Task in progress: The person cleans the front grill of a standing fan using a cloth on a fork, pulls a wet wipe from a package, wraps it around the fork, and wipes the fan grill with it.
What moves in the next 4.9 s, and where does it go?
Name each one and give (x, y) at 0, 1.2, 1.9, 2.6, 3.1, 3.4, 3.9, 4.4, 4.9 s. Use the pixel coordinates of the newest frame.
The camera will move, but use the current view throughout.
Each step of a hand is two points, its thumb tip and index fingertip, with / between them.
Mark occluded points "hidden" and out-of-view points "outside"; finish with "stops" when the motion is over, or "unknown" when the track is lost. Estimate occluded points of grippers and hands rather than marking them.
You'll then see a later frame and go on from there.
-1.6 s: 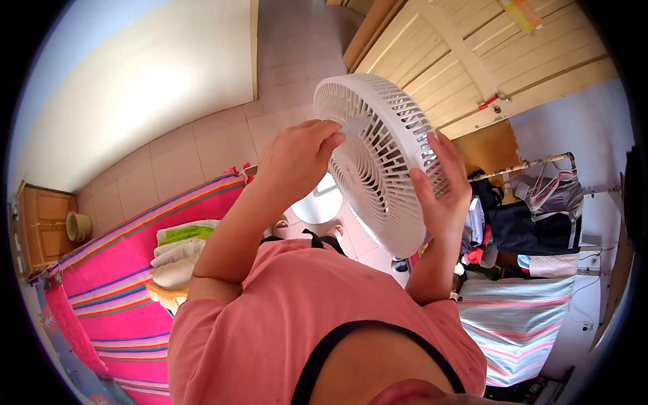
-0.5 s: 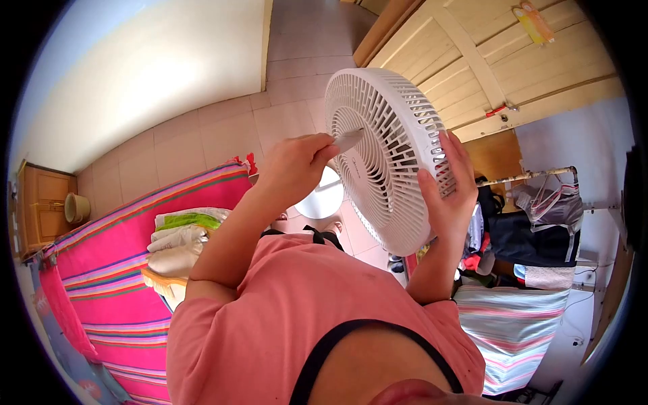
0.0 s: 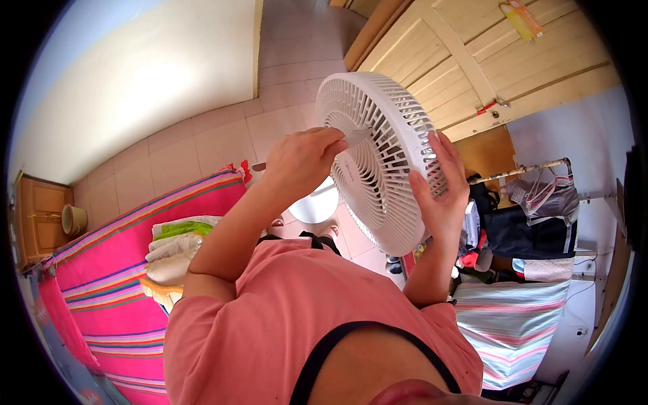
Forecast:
fork wrapped in a white wipe: (346, 140) (336, 136) (366, 123) (344, 150) (355, 146) (361, 139) (353, 142) (356, 148) (381, 130)
left hand: (342, 143)/(338, 142) (328, 142)/(323, 142) (370, 121)/(362, 122) (336, 158)/(333, 152) (345, 154)/(342, 148) (356, 143)/(351, 141) (346, 153)/(343, 146) (344, 156)/(343, 150) (377, 136)/(370, 134)

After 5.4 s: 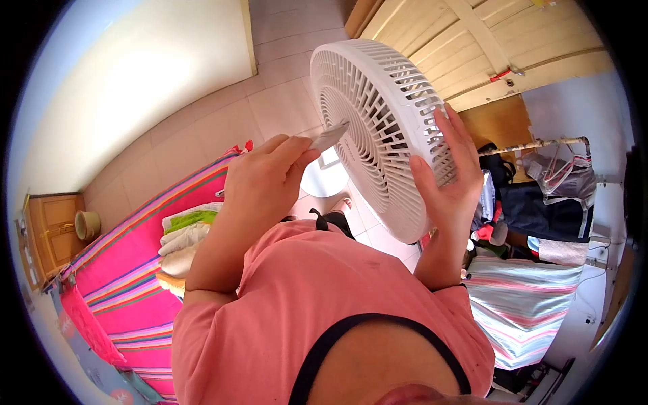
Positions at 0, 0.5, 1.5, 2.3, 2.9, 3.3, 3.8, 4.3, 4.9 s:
fork wrapped in a white wipe: (320, 142) (349, 144) (347, 153) (354, 146) (381, 134) (329, 156) (356, 151) (360, 153) (361, 165)
left hand: (310, 156)/(308, 148) (339, 156)/(333, 149) (334, 169)/(333, 165) (341, 158)/(336, 149) (378, 144)/(369, 136) (315, 169)/(312, 164) (346, 167)/(342, 156) (347, 170)/(347, 160) (343, 182)/(347, 171)

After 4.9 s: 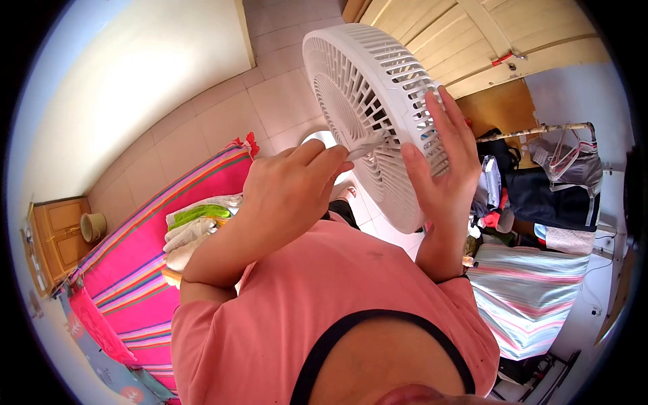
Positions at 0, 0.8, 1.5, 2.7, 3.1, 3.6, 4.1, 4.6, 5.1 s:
fork wrapped in a white wipe: (355, 150) (346, 158) (354, 158) (347, 175) (379, 159) (356, 172) (348, 171) (330, 171) (357, 178)
left hand: (337, 169)/(340, 157) (328, 181)/(325, 163) (330, 177)/(341, 163) (325, 191)/(327, 184) (348, 177)/(359, 167) (329, 194)/(338, 188) (334, 184)/(332, 178) (308, 187)/(311, 181) (328, 195)/(338, 183)
right hand: (403, 147)/(430, 99) (417, 140)/(434, 94) (418, 146)/(435, 100) (425, 142)/(432, 102) (423, 146)/(429, 106) (421, 136)/(438, 100) (419, 142)/(436, 105) stops

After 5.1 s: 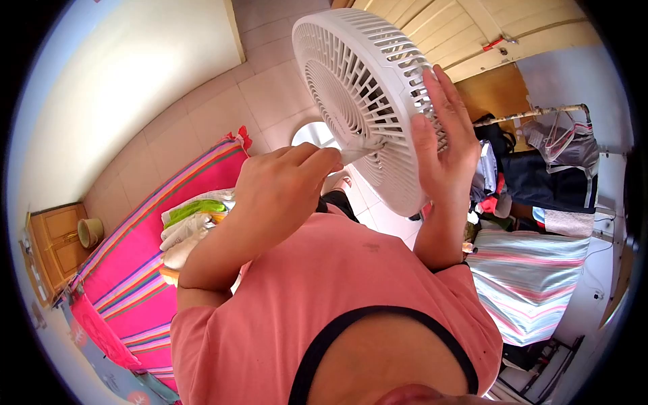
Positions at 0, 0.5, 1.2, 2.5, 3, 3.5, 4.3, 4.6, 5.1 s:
fork wrapped in a white wipe: (350, 153) (353, 151) (363, 141) (396, 142) (329, 159) (350, 154) (359, 155) (362, 153) (352, 154)
left hand: (321, 173)/(331, 159) (321, 170)/(334, 161) (336, 165)/(348, 152) (364, 161)/(369, 153) (301, 176)/(307, 169) (323, 173)/(331, 166) (330, 181)/(339, 172) (335, 176)/(342, 170) (324, 175)/(331, 168)
right hand: (414, 114)/(429, 76) (412, 116)/(428, 76) (399, 121)/(424, 75) (431, 107)/(425, 74) (430, 104)/(422, 73) (434, 104)/(426, 72) (438, 103)/(427, 73) stops

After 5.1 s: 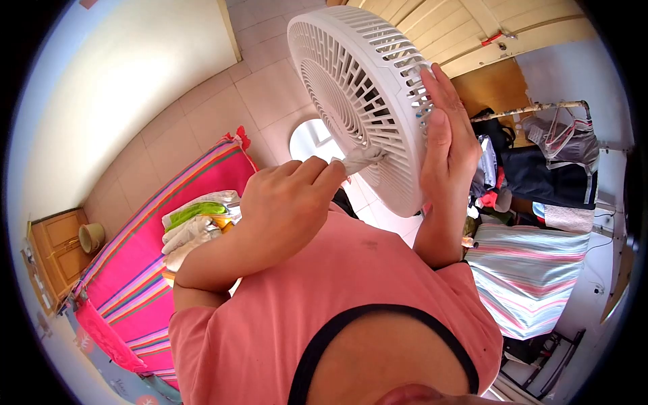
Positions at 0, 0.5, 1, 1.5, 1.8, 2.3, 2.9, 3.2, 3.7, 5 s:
fork wrapped in a white wipe: (352, 162) (360, 160) (386, 148) (350, 161) (360, 159) (374, 154) (348, 189) (381, 173) (396, 148) (363, 169)
left hand: (324, 184)/(331, 177) (327, 189)/(344, 175) (361, 167)/(364, 159) (319, 179)/(334, 165) (340, 171)/(348, 161) (363, 167)/(363, 154) (334, 203)/(338, 195) (359, 191)/(368, 181) (379, 166)/(388, 152) (331, 188)/(349, 172)
right hand: (439, 106)/(428, 77) (438, 106)/(429, 75) (441, 106)/(428, 77) (430, 107)/(422, 79) (432, 104)/(427, 77) (408, 163)/(441, 107) (411, 169)/(450, 120) (411, 170)/(449, 123) (406, 170)/(444, 118) unknown

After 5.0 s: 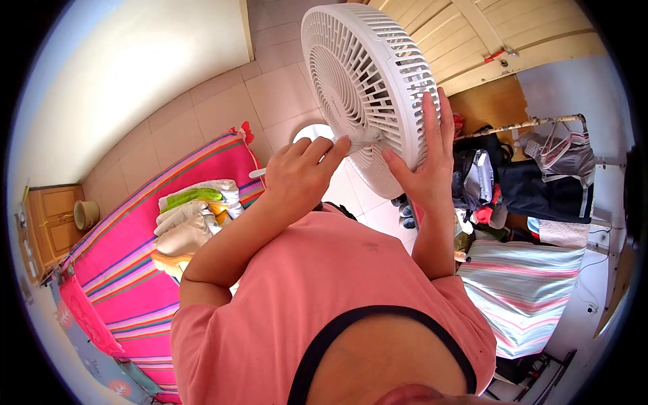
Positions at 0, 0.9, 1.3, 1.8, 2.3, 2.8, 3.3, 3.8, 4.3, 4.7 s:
fork wrapped in a white wipe: (356, 142) (325, 148) (350, 152) (367, 151) (377, 141) (345, 153) (359, 145) (377, 135) (313, 148) (349, 162)
left hand: (325, 158)/(343, 143) (302, 174)/(312, 156) (327, 170)/(337, 154) (337, 167)/(353, 151) (352, 155)/(368, 140) (318, 176)/(332, 157) (330, 168)/(346, 153) (354, 153)/(363, 141) (293, 174)/(301, 157) (324, 178)/(336, 164)

